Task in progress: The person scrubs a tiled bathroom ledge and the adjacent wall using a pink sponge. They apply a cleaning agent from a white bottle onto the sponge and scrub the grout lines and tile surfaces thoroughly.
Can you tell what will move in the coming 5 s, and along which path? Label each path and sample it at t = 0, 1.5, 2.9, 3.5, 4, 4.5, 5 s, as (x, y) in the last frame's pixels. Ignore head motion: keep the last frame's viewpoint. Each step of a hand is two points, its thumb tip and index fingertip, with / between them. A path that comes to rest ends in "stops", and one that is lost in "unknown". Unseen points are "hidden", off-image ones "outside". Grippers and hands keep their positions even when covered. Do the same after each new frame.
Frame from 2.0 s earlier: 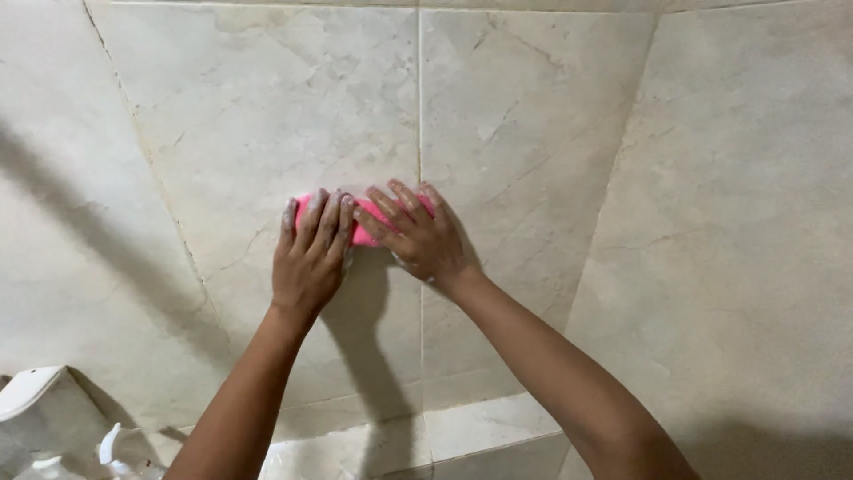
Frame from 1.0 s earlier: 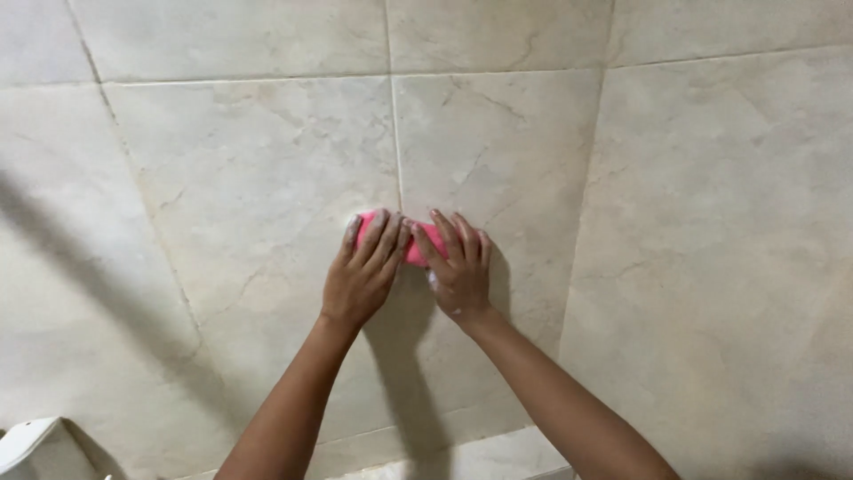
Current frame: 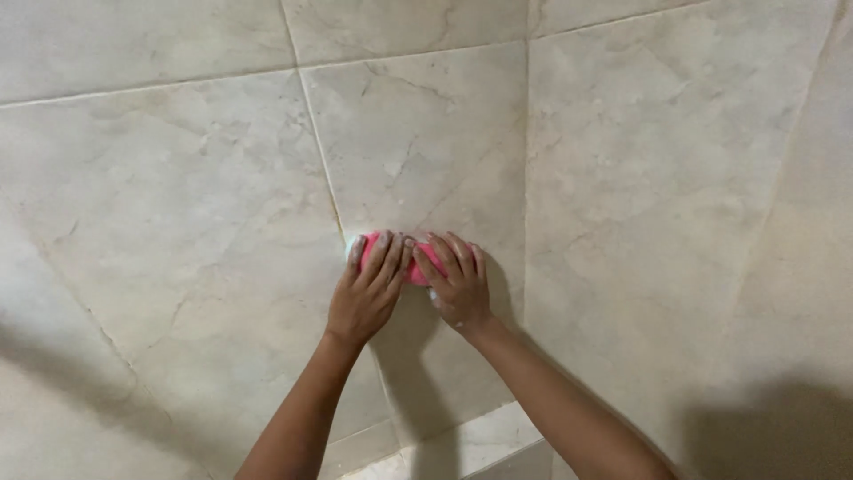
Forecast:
pink sponge: (414, 260) (401, 307) (315, 241) (296, 167) (335, 281) (368, 377) (361, 351)
left hand: (397, 278)/(404, 238) (380, 329)/(385, 291) (290, 262)/(288, 223) (279, 195)/(273, 146) (314, 303)/(313, 266) (352, 400)/(353, 365) (344, 376)/(345, 340)
right hand: (431, 273)/(416, 245) (416, 314)/(398, 293) (346, 247)/(306, 227) (338, 181)/(289, 148) (363, 285)/(328, 267) (391, 380)/(362, 365) (384, 360)/(358, 345)

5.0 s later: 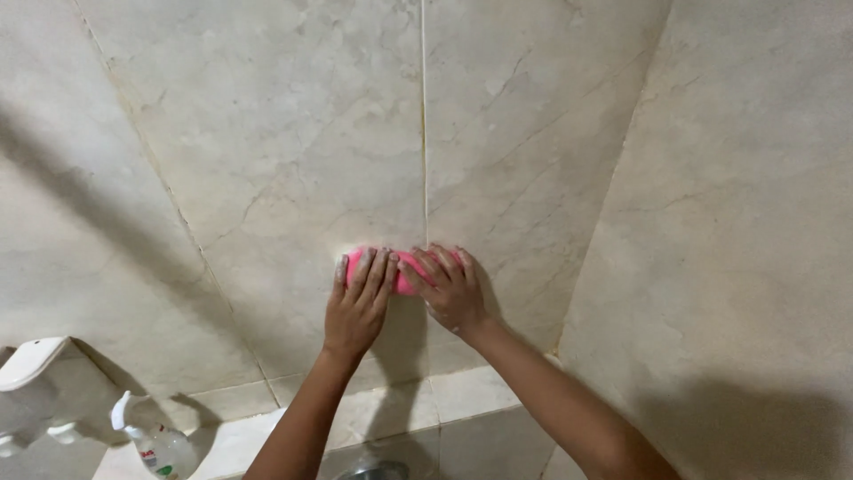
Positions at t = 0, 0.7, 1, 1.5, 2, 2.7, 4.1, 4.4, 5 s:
pink sponge: (404, 271) (410, 384) (408, 389) (408, 389) (406, 392) (401, 398) (390, 390) (391, 396) (387, 402)
left hand: (384, 291)/(390, 257) (402, 400)/(395, 371) (400, 405)/(396, 378) (400, 403)/(396, 376) (396, 406)/(393, 380) (392, 412)/(388, 385) (383, 401)/(380, 377) (380, 408)/(378, 382) (377, 412)/(376, 386)
right hand: (424, 284)/(402, 264) (433, 388)/(403, 373) (431, 394)/(405, 378) (422, 396)/(405, 376) (421, 403)/(403, 380) (416, 405)/(399, 384) (403, 397)/(391, 378) (403, 404)/(393, 386) (403, 408)/(389, 389)

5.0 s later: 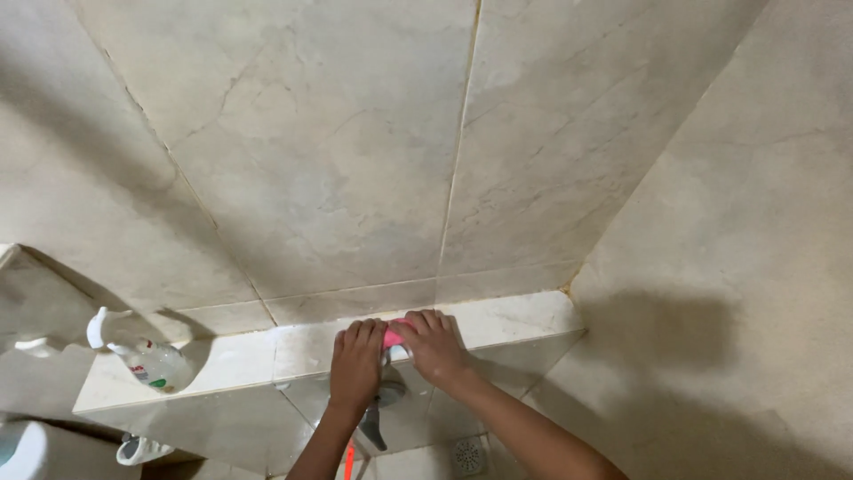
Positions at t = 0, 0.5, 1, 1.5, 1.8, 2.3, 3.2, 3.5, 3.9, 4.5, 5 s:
pink sponge: (392, 335) (385, 330) (381, 333) (380, 343) (379, 343) (366, 333) (354, 331) (348, 326) (343, 331) (336, 334) (335, 340)
left hand: (381, 343)/(380, 318) (374, 341)/(374, 315) (372, 345)/(369, 318) (371, 354)/(370, 329) (366, 356)/(367, 330) (354, 345)/(354, 324) (341, 343)/(342, 319) (339, 339)/(338, 314) (329, 344)/(331, 320) (324, 342)/(328, 320) (320, 353)/(324, 327)
right hand: (408, 341)/(394, 322) (401, 339)/(388, 319) (395, 341)/(383, 322) (393, 352)/(383, 332) (395, 352)/(380, 333) (378, 342)/(367, 325) (365, 342)/(355, 321) (361, 339)/(351, 318) (355, 342)/(343, 324) (350, 347)/(337, 323) (350, 360)/(333, 333)

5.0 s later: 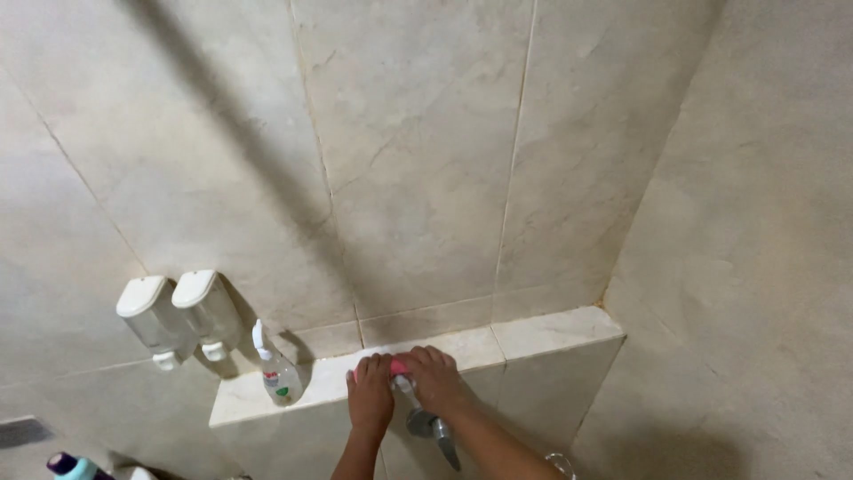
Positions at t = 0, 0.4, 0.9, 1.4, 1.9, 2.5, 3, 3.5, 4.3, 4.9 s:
pink sponge: (399, 365) (399, 369) (397, 378) (394, 377) (397, 383) (396, 378) (399, 381) (403, 374) (406, 373) (413, 378)
left hand: (385, 380)/(387, 357) (390, 381)/(389, 361) (392, 390)/(388, 365) (388, 388)/(384, 363) (388, 393)/(385, 368) (388, 389)/(383, 365) (393, 385)/(387, 364) (398, 382)/(392, 362) (403, 390)/(394, 361) (403, 394)/(401, 366)
right hand: (413, 381)/(398, 357) (408, 381)/(398, 362) (410, 390)/(398, 367) (405, 388)/(391, 369) (409, 396)/(397, 373) (404, 390)/(393, 371) (409, 396)/(399, 368) (411, 383)/(406, 362) (420, 384)/(406, 360) (434, 390)/(415, 366)

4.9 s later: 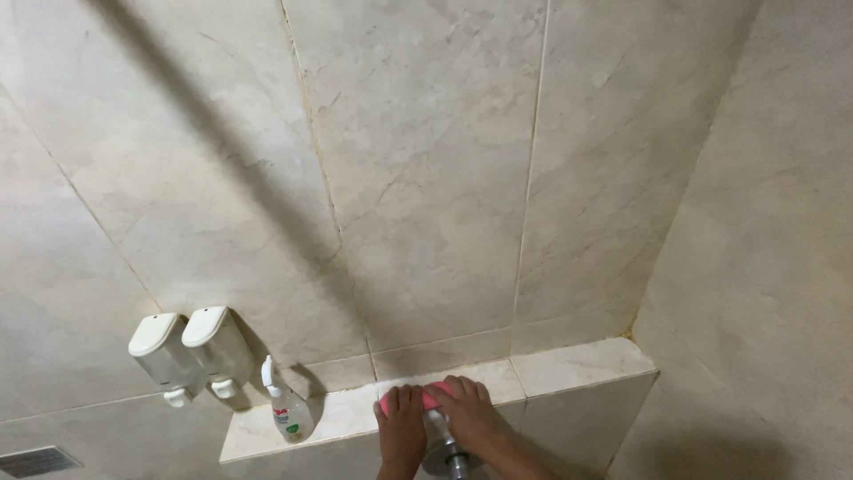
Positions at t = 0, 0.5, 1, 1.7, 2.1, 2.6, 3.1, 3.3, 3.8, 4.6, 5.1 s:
pink sponge: (426, 399) (424, 387) (434, 394) (437, 392) (444, 386) (443, 378) (450, 380) (449, 373) (455, 384) (458, 373) (467, 382)
left hand: (417, 415)/(415, 386) (421, 406)/(415, 379) (426, 410)/(424, 383) (431, 404)/(427, 381) (436, 400)/(435, 377) (436, 390)/(434, 369) (444, 394)/(442, 373) (444, 387)/(443, 367) (449, 397)/(446, 376) (455, 385)/(453, 366) (464, 404)/(463, 372)
right hand: (448, 412)/(428, 387) (440, 398)/(428, 377) (453, 405)/(437, 382) (455, 402)/(440, 379) (462, 395)/(447, 376) (463, 388)/(446, 367) (470, 391)/(453, 371) (467, 382)/(452, 363) (476, 394)/(458, 373) (478, 380)/(463, 361) (491, 388)/(473, 370)

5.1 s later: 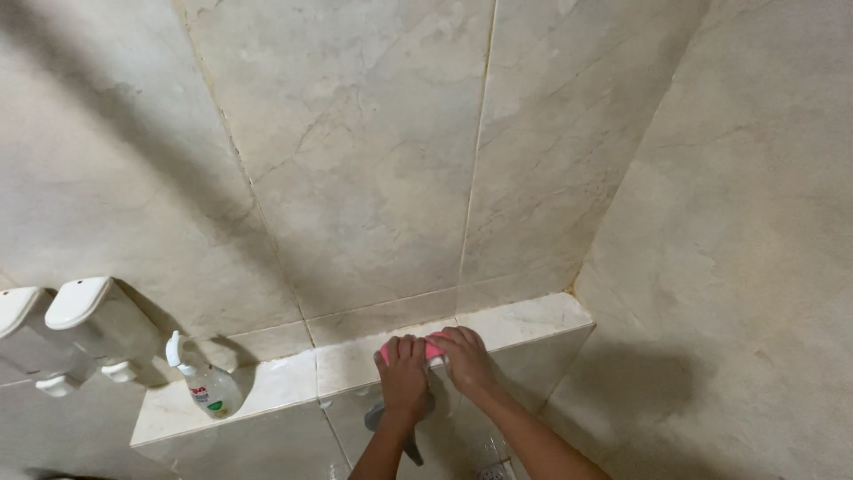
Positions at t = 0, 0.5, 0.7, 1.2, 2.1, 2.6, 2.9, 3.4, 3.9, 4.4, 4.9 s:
pink sponge: (424, 348) (424, 337) (426, 332) (434, 344) (433, 336) (432, 332) (432, 334) (433, 336) (434, 333) (437, 327) (437, 339)
left hand: (421, 371)/(420, 338) (425, 348)/(421, 327) (427, 348)/(422, 325) (427, 368)/(428, 335) (439, 351)/(430, 330) (432, 348)/(431, 329) (433, 346)/(432, 332) (433, 349)/(429, 328) (435, 349)/(430, 327) (436, 344)/(430, 322) (433, 352)/(433, 330)
right hand: (448, 353)/(430, 336) (449, 340)/(429, 322) (448, 339)/(430, 321) (456, 351)/(439, 333) (453, 342)/(437, 324) (448, 340)/(437, 326) (451, 341)/(438, 326) (449, 341)/(438, 326) (454, 338)/(440, 323) (452, 335)/(439, 317) (460, 346)/(442, 326)

